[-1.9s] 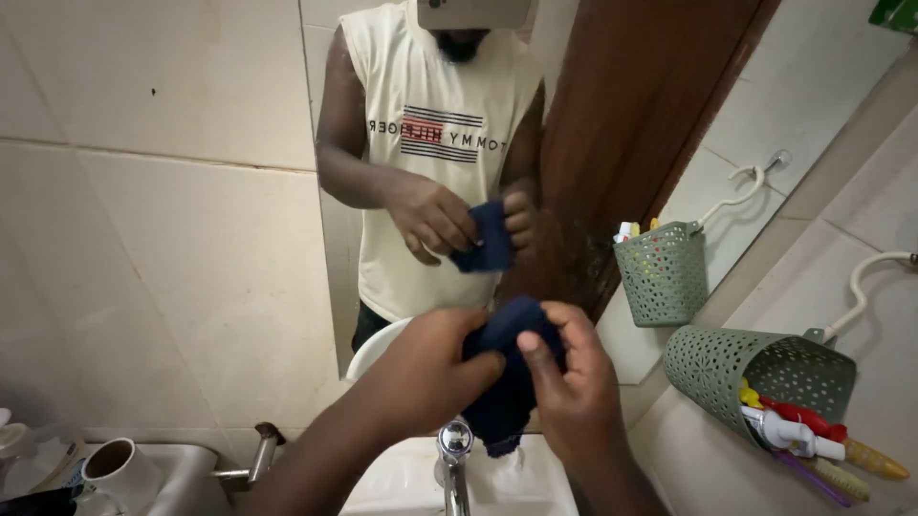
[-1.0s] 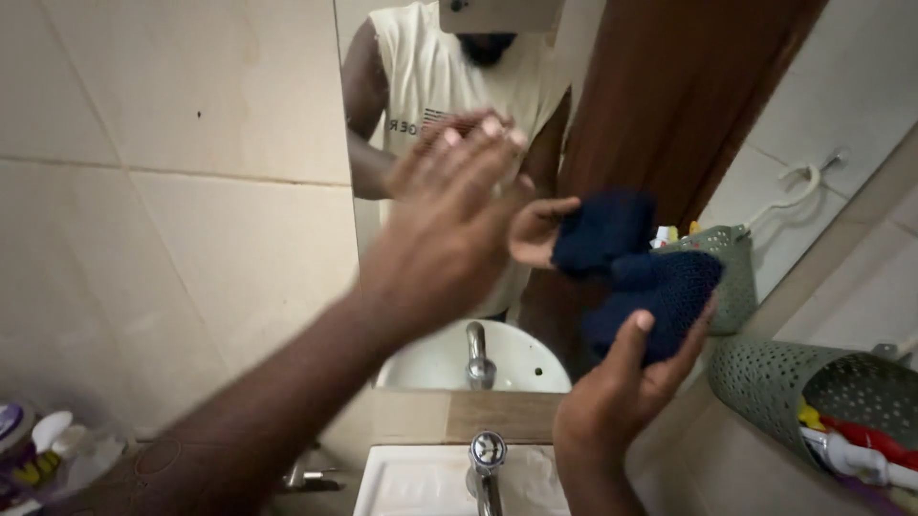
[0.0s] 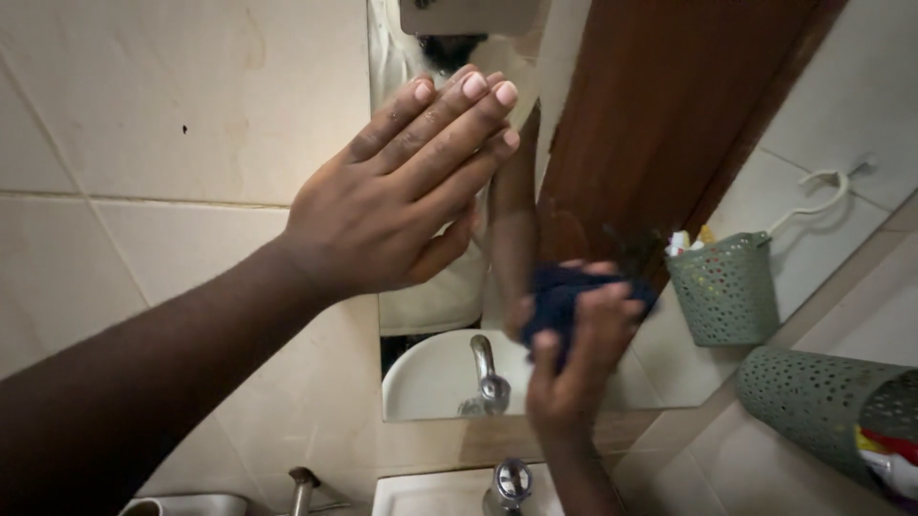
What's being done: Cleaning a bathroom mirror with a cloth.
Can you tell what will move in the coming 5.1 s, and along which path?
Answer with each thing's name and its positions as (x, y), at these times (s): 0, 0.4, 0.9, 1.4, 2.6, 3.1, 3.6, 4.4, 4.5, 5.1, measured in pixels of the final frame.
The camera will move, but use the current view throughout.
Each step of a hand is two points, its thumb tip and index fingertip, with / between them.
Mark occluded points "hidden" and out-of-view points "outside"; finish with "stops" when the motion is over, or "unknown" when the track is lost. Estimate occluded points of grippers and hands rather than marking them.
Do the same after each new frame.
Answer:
dark blue cloth: (585, 315) (526, 201) (569, 207) (499, 346) (545, 252) (575, 235) (565, 215) (519, 153) (477, 134) (512, 87)
left hand: (474, 202)/(510, 122) (465, 213)/(493, 119) (454, 196)/(459, 88) (446, 227)/(447, 93) (444, 189)/(456, 104) (442, 206)/(458, 113) (406, 246)/(445, 155) (360, 187)/(381, 118) (351, 177)/(370, 106) (365, 186)/(355, 96)
right hand: (547, 336)/(592, 296) (451, 244)/(505, 186) (527, 216)/(599, 170) (462, 383)/(483, 342) (507, 265)/(577, 230) (543, 241)/(623, 213) (523, 220)/(599, 171) (485, 165)/(561, 111) (427, 162)/(492, 85) (469, 104)/(513, 47)

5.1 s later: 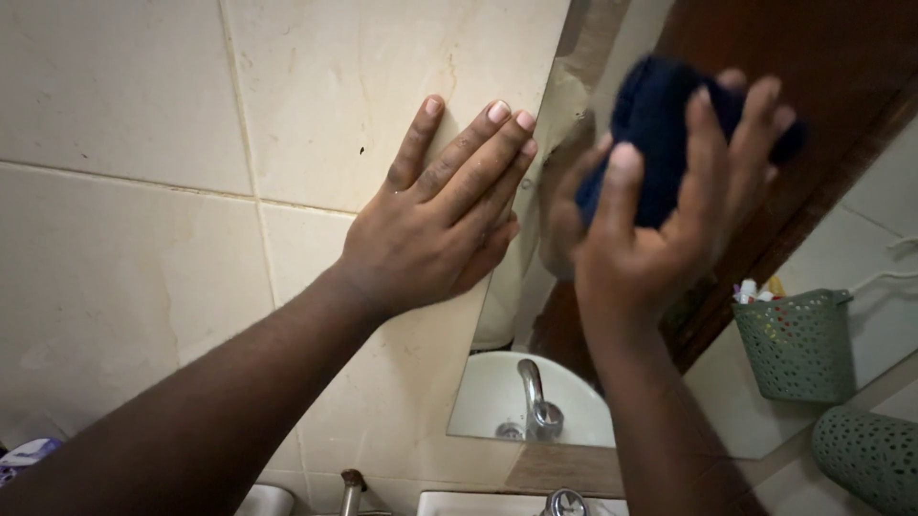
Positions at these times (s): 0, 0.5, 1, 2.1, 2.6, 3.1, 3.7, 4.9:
dark blue cloth: (681, 146) (674, 245) (594, 276) (745, 252) (702, 368) (717, 349) (732, 323) (644, 358)
left hand: (518, 219)/(533, 142) (526, 236)/(549, 148) (526, 242)/(547, 146) (518, 212)/(556, 155) (567, 196)/(561, 136) (562, 223)/(579, 134) (575, 223)/(577, 135) (562, 230)/(580, 148)
right hand: (631, 156)/(691, 112) (634, 251)/(709, 211) (539, 310)/(573, 255) (718, 243)/(815, 237) (643, 382)/(703, 347) (665, 363)/(741, 333) (708, 345)/(795, 314) (606, 387)/(635, 349)

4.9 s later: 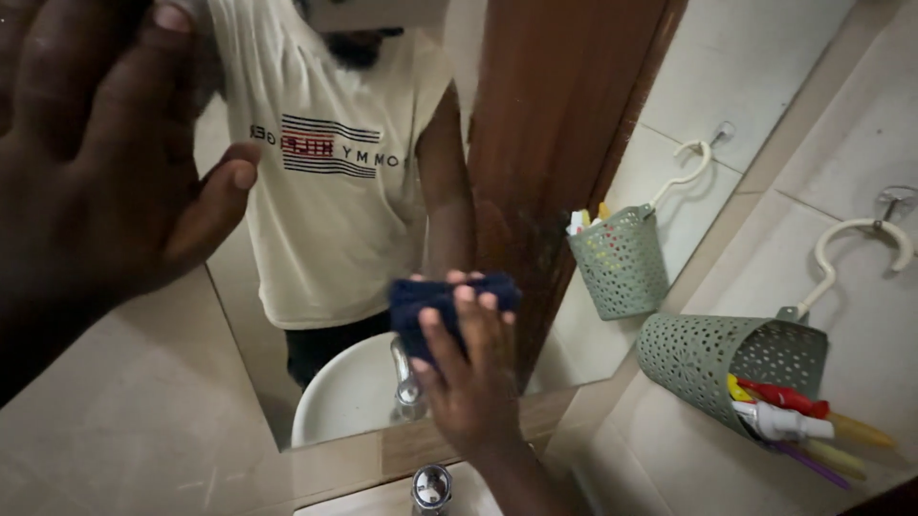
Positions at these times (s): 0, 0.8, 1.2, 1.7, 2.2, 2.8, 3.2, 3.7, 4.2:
dark blue cloth: (450, 318) (570, 311) (436, 307) (605, 249) (497, 290) (434, 294) (638, 225) (656, 267) (688, 253)
left hand: (231, 169)/(179, 29) (249, 172)/(189, 28) (234, 173)/(173, 20) (236, 173)/(178, 24) (226, 167)/(175, 20) (281, 256)/(287, 129) (288, 248)/(277, 119) (294, 244)/(277, 123) (296, 256)/(283, 130)
right hand: (418, 361)/(432, 311) (529, 325)/(585, 287) (405, 339)/(451, 286) (579, 256)/(650, 232) (457, 328)/(483, 273) (404, 336)/(423, 275) (608, 239)/(682, 208) (632, 274)/(707, 257) (668, 255)/(726, 247)

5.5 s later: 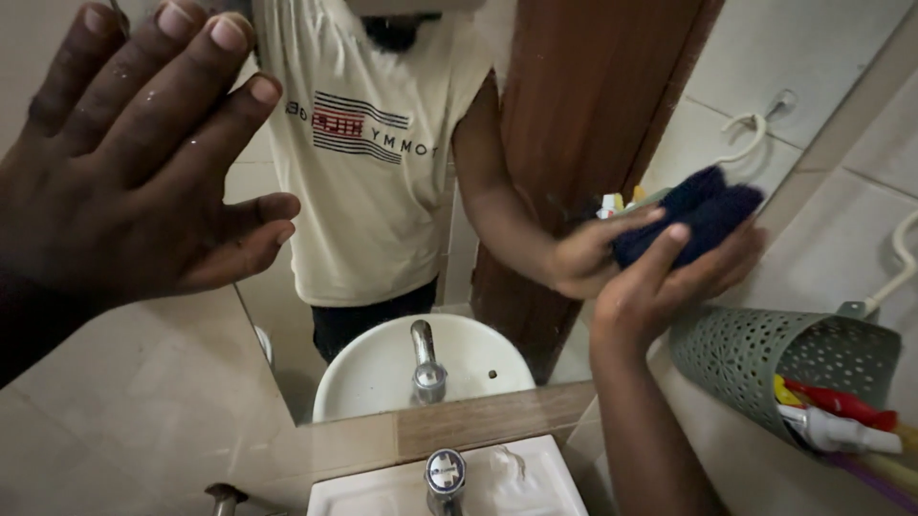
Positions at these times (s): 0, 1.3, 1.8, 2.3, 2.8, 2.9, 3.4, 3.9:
dark blue cloth: (700, 226) (414, 334) (361, 247) (496, 334) (284, 357) (322, 367) (350, 238) (426, 356)
left hand: (270, 224)/(257, 100) (230, 194)/(220, 96) (204, 171)/(212, 81) (195, 167)/(194, 72) (214, 175)/(213, 78) (213, 174)/(206, 80) (201, 170)/(195, 77) (189, 169)/(190, 79)
right hand: (674, 228)/(753, 216) (385, 369)/(391, 327) (314, 271)/(375, 226) (479, 318)/(547, 326) (282, 390)/(262, 353) (330, 399)/(290, 373) (297, 271)/(350, 230) (392, 370)/(443, 351)

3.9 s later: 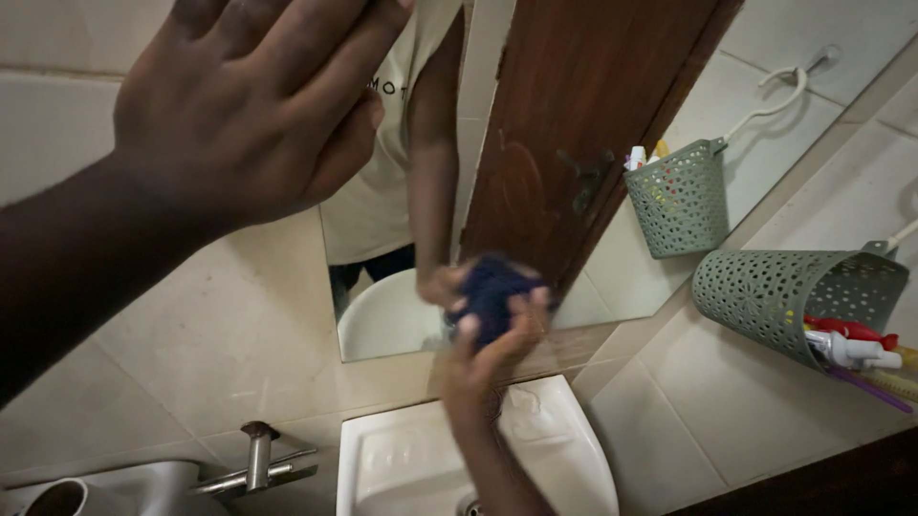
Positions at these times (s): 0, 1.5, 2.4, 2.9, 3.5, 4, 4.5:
dark blue cloth: (501, 301) (607, 296) (589, 314) (616, 296) (594, 288) (695, 198) (661, 267)
left hand: (331, 116)/(353, 17) (376, 119)/(392, 11) (379, 119)/(396, 9) (377, 122)/(398, 14) (386, 122)/(401, 24) (370, 122)/(398, 20) (367, 122)/(391, 21)
right hand: (468, 317)/(517, 295) (617, 285)/(630, 303) (618, 280)/(605, 289) (620, 285)/(643, 280) (584, 287)/(632, 279) (672, 211)/(731, 182) (641, 280)/(691, 259)

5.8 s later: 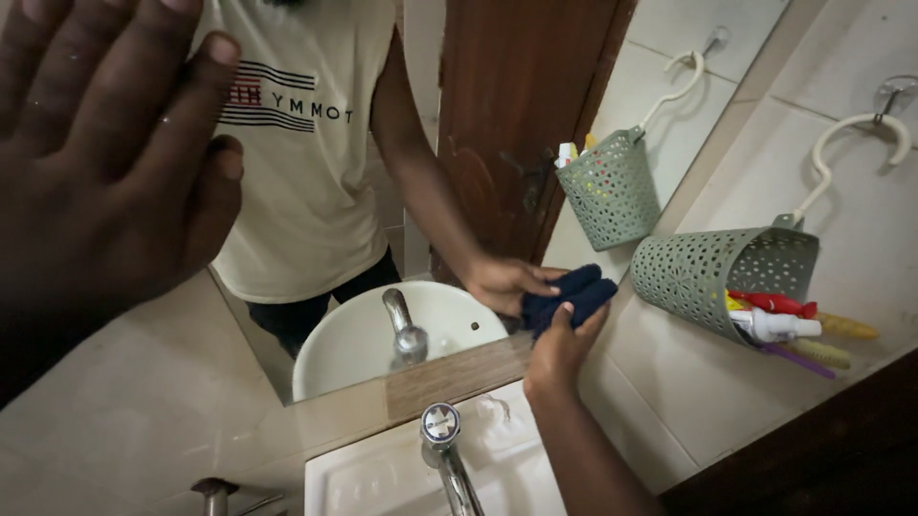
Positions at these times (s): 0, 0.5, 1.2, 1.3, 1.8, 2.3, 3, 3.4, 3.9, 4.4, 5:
dark blue cloth: (574, 305) (584, 181) (550, 159) (491, 131) (461, 180) (248, 194) (237, 144) (451, 216) (400, 253) (577, 117) (581, 151)
left hand: (217, 167)/(217, 63) (205, 162)/(199, 54) (176, 144)/outside (175, 139)/outside (144, 146)/(84, 8) (185, 244)/(67, 9) (202, 243)/(67, 16) (201, 185)/(140, 34) (203, 157)/(143, 30) (214, 167)/(120, 21) (231, 167)/(111, 20)
right hand: (563, 302)/(604, 291) (555, 180)/(617, 151) (523, 164)/(605, 149) (453, 149)/(543, 130) (419, 199)/(490, 147) (205, 272)/(185, 189) (170, 208)/(163, 104) (403, 237)/(464, 182) (368, 293)/(393, 230) (540, 138)/(622, 105) (552, 159)/(632, 126)

